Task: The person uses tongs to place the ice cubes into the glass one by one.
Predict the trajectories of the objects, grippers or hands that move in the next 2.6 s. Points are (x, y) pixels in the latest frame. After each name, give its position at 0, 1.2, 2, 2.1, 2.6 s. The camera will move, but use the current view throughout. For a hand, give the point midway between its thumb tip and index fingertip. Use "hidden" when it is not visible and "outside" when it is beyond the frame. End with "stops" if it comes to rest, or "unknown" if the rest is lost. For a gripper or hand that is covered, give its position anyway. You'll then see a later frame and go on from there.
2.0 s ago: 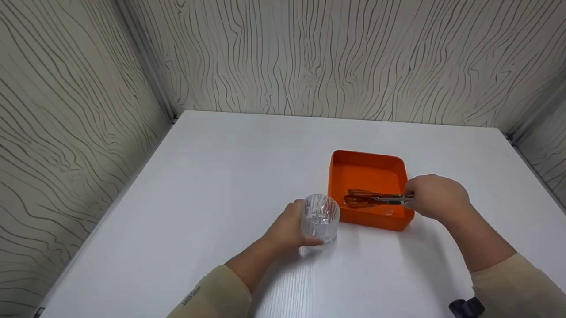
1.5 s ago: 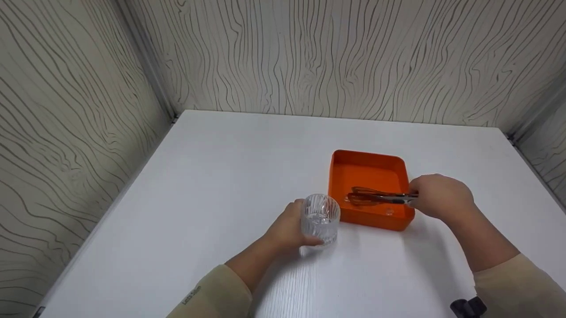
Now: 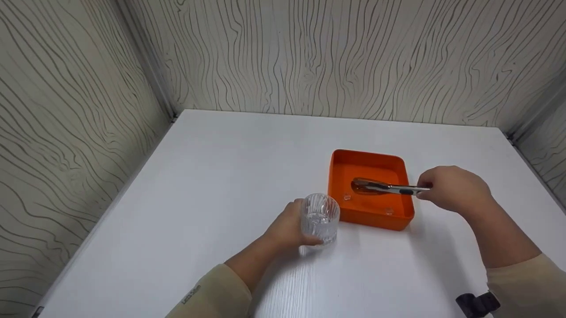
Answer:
metal tongs: (391, 188) (370, 195) (369, 198) (369, 197) hidden
clear ice cube: (357, 186) (330, 195) hidden hidden hidden
right hand: (426, 204) (407, 210) stops

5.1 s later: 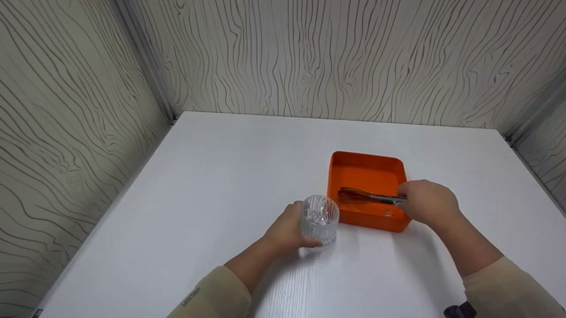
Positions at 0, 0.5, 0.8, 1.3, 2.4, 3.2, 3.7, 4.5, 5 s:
metal tongs: (377, 198) (373, 197) (368, 195) (369, 195) (378, 188) (365, 203) (364, 203) (367, 198) (372, 193)
clear ice cube: (345, 197) (341, 196) (339, 194) (339, 192) (340, 183) (324, 200) hidden hidden hidden
right hand: (410, 214) (407, 214) (401, 213) (402, 212) (412, 206) (398, 219) (397, 220) (396, 216) (406, 207)

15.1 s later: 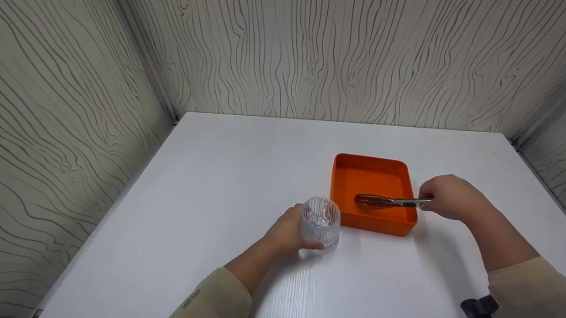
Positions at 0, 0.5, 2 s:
metal tongs: (394, 202) (388, 191) hidden
clear ice cube: (362, 201) (349, 191) hidden

